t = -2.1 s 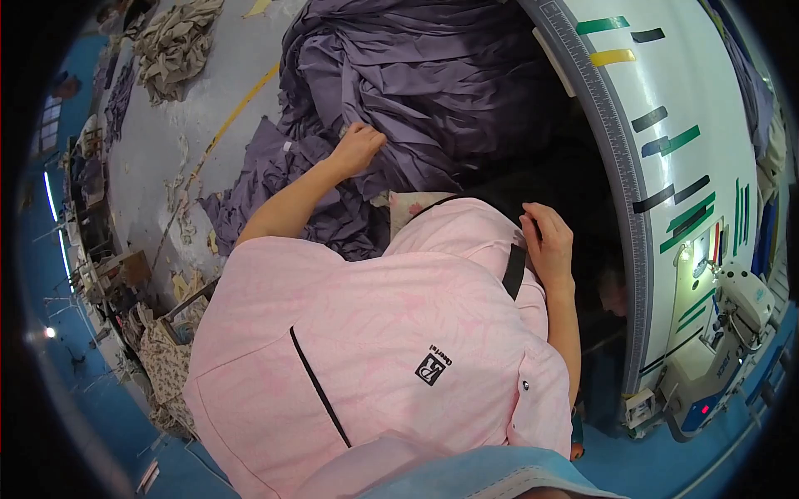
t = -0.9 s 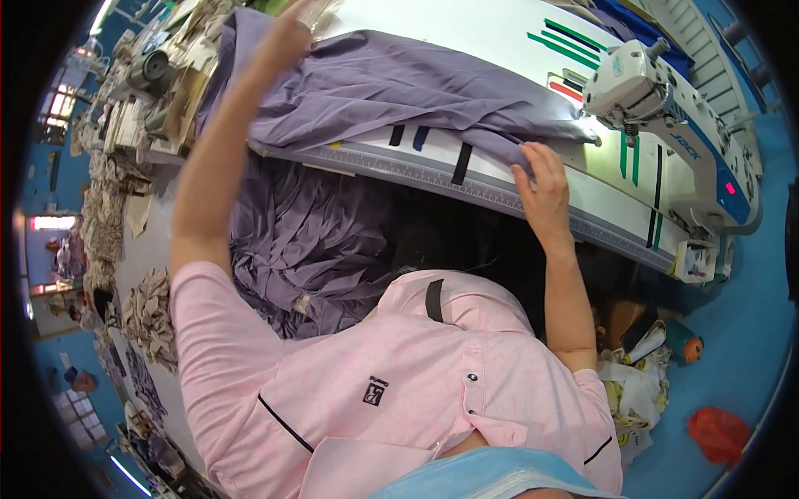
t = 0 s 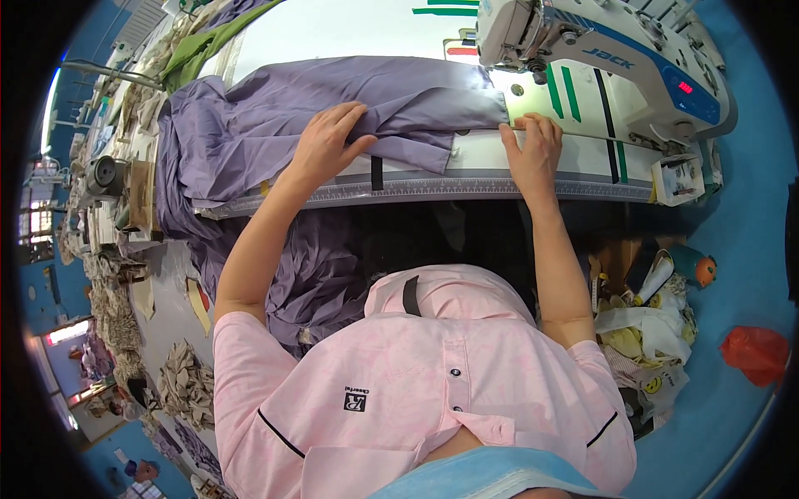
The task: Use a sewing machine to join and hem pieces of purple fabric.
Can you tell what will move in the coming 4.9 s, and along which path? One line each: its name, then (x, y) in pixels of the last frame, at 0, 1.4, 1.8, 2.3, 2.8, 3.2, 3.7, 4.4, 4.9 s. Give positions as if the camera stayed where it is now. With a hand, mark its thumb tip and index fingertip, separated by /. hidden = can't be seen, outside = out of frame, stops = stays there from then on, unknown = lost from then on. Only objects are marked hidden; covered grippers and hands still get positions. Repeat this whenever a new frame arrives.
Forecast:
large purple fabric piece: (300, 115) (306, 108) (304, 108) (301, 107) (254, 149) (368, 186) (409, 154) (394, 148) (383, 151)
left hand: (369, 137)/(362, 105) (462, 101)/(459, 98) (454, 100)/(450, 97) (445, 103)/(442, 99) outside outside (433, 41)/(432, 39) (409, 42)/(412, 39) (376, 47)/(379, 50)
right hand: (505, 128)/(518, 122) (477, 124)/(473, 110) (482, 111)/(477, 96) (482, 117)/(477, 107) (355, 238)/(357, 219) (445, 263)/(460, 260) (483, 162)/(493, 152) (459, 124)/(463, 110) (443, 130)/(438, 120)

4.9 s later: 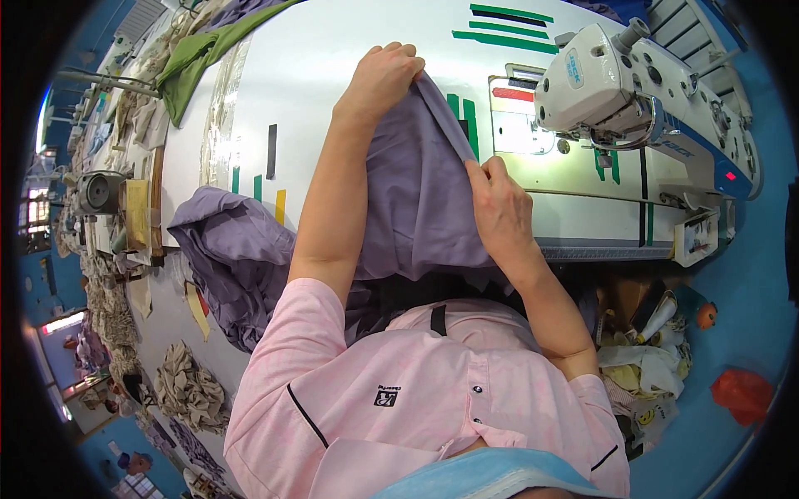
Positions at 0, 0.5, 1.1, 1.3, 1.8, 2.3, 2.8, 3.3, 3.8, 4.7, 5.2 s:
large purple fabric piece: (412, 200) (407, 198) (405, 217) (415, 226) (435, 236) (439, 234) (438, 235) (438, 236) (438, 244) (437, 258) (436, 261)
purple zipper strip: hidden hidden hidden hidden hidden hidden hidden hidden (587, 321) (529, 218) (505, 201)
left hand: (407, 71)/(410, 75) (396, 80)/(401, 81) (446, 110)/(426, 77) (464, 127)/(452, 94) (473, 155)/(476, 114) (477, 156)/(478, 116) stops
right hand: (480, 184)/(477, 173) (472, 189)/(468, 163) (470, 202)/(470, 191) (482, 228)/(482, 221) (532, 306)/(530, 298) (591, 333)/(590, 334) (590, 329)/(589, 328) (591, 319)/(592, 320) (596, 319)/(597, 321) (539, 240)/(543, 228) (509, 209)/(508, 198)

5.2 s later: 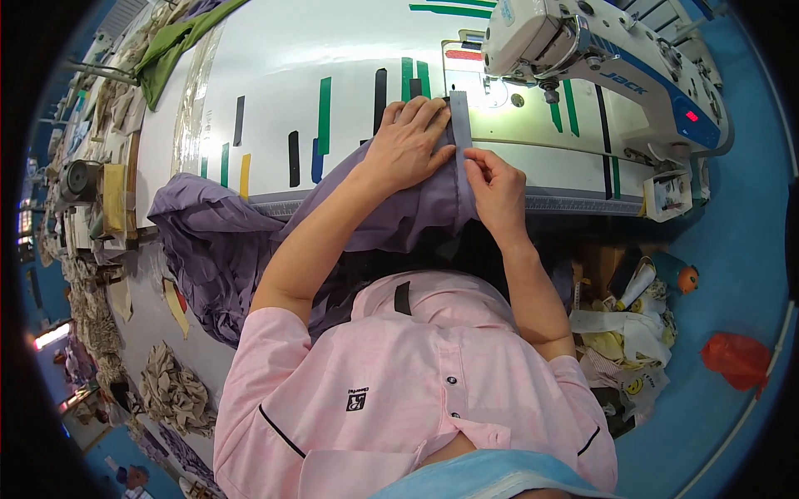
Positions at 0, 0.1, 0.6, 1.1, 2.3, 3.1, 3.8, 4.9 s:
large purple fabric piece: (397, 218) (397, 218) (395, 218) (396, 217) (414, 210) (412, 211) (414, 204) (388, 175)
purple zipper strip: (463, 156) (463, 156) (461, 156) (460, 155) (488, 159) (488, 156) (488, 154) (484, 201)
left hand: (449, 149)/(445, 110) (449, 148)/(445, 111) (443, 144)/(447, 112) (445, 144)/(452, 113) (475, 146)/(483, 113) (475, 151)/(483, 116) (477, 143)/(484, 110) (435, 251)/(442, 229)
right hand: (467, 162)/(466, 152) (467, 161)/(465, 151) (465, 157)/(464, 149) (466, 156)/(464, 148) (490, 161)/(490, 153) unknown

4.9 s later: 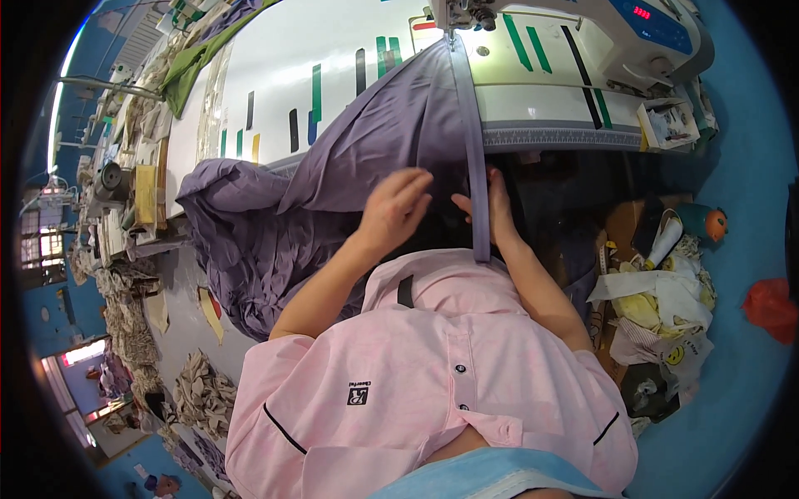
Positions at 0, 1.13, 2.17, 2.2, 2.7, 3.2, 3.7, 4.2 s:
large purple fabric piece: (381, 143) (388, 205) (392, 204) (392, 203) (392, 197) (395, 204) (394, 205) (401, 197)
purple zipper strip: (476, 156) (491, 215) (462, 216) (462, 216) (465, 216) (472, 230) (464, 221) (471, 203)
left hand: (425, 199)/(428, 176) (448, 311)/(461, 271) (458, 272)/(455, 255) (459, 273)/(455, 255) (460, 272)/(461, 256) (461, 274)/(463, 257) (459, 276)/(465, 262) (441, 299)/(443, 280)
right hand: (463, 190)/(479, 170) (463, 281)/(442, 257) (464, 288)/(469, 288) (464, 289)/(469, 288) (455, 298)/(476, 288) (470, 293)/(474, 272) (461, 290)/(461, 273) (470, 276)/(466, 270)

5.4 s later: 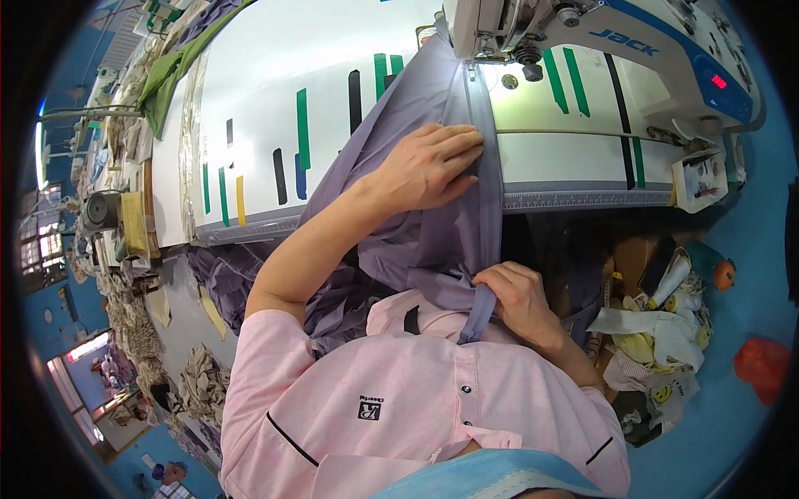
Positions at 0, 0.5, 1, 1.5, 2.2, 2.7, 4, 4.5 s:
large purple fabric piece: (406, 218) (409, 194) (417, 178) (413, 159) (399, 112) (395, 129) (362, 116) (338, 121)
purple zipper strip: (489, 181) (488, 155) (485, 144) (483, 134) (480, 112) (480, 93) (494, 123) (507, 118)
left hand: (468, 179)/(479, 151) (466, 106)/(472, 86) (464, 63)/(464, 43) (451, 44)/(457, 28) outside outside (333, 50)/(318, 19) (419, 181)/(421, 145)
right hand: (485, 289)/(483, 280) (489, 255)/(483, 248) (493, 259)/(483, 254) (490, 240)/(481, 235) (494, 164)/(478, 152) (489, 144)/(472, 132) (475, 197)/(502, 167) (546, 165)/(551, 151)

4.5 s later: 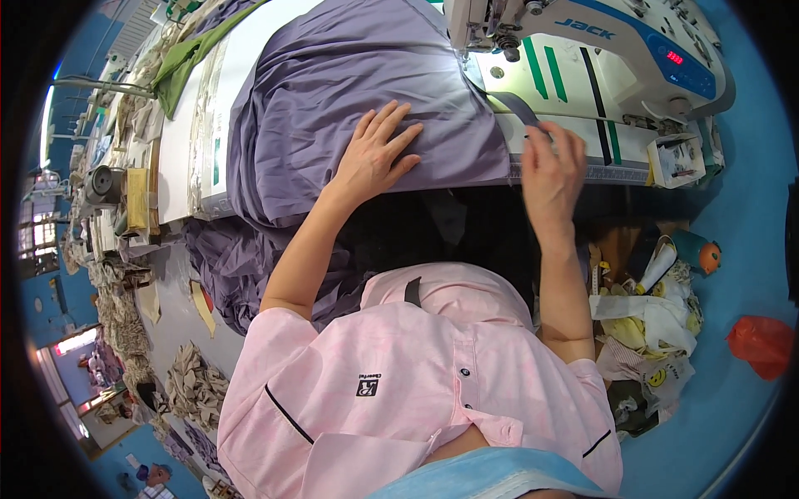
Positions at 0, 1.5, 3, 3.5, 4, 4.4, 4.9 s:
large purple fabric piece: (350, 100) (359, 129) (368, 131) stops
purple zipper strip: (496, 97) (491, 115) (491, 115) (483, 119) stops
left hand: (417, 156)/(421, 125) (463, 211)/(464, 199) (476, 178)/(466, 202) (478, 185)/(474, 205) stops
right hand: (530, 140)/(534, 128) (482, 189)/(479, 176) (522, 171)/(528, 160) (503, 173)/(500, 177) (491, 183)/(493, 184) (496, 189)/(492, 170) (493, 186)/(490, 175)

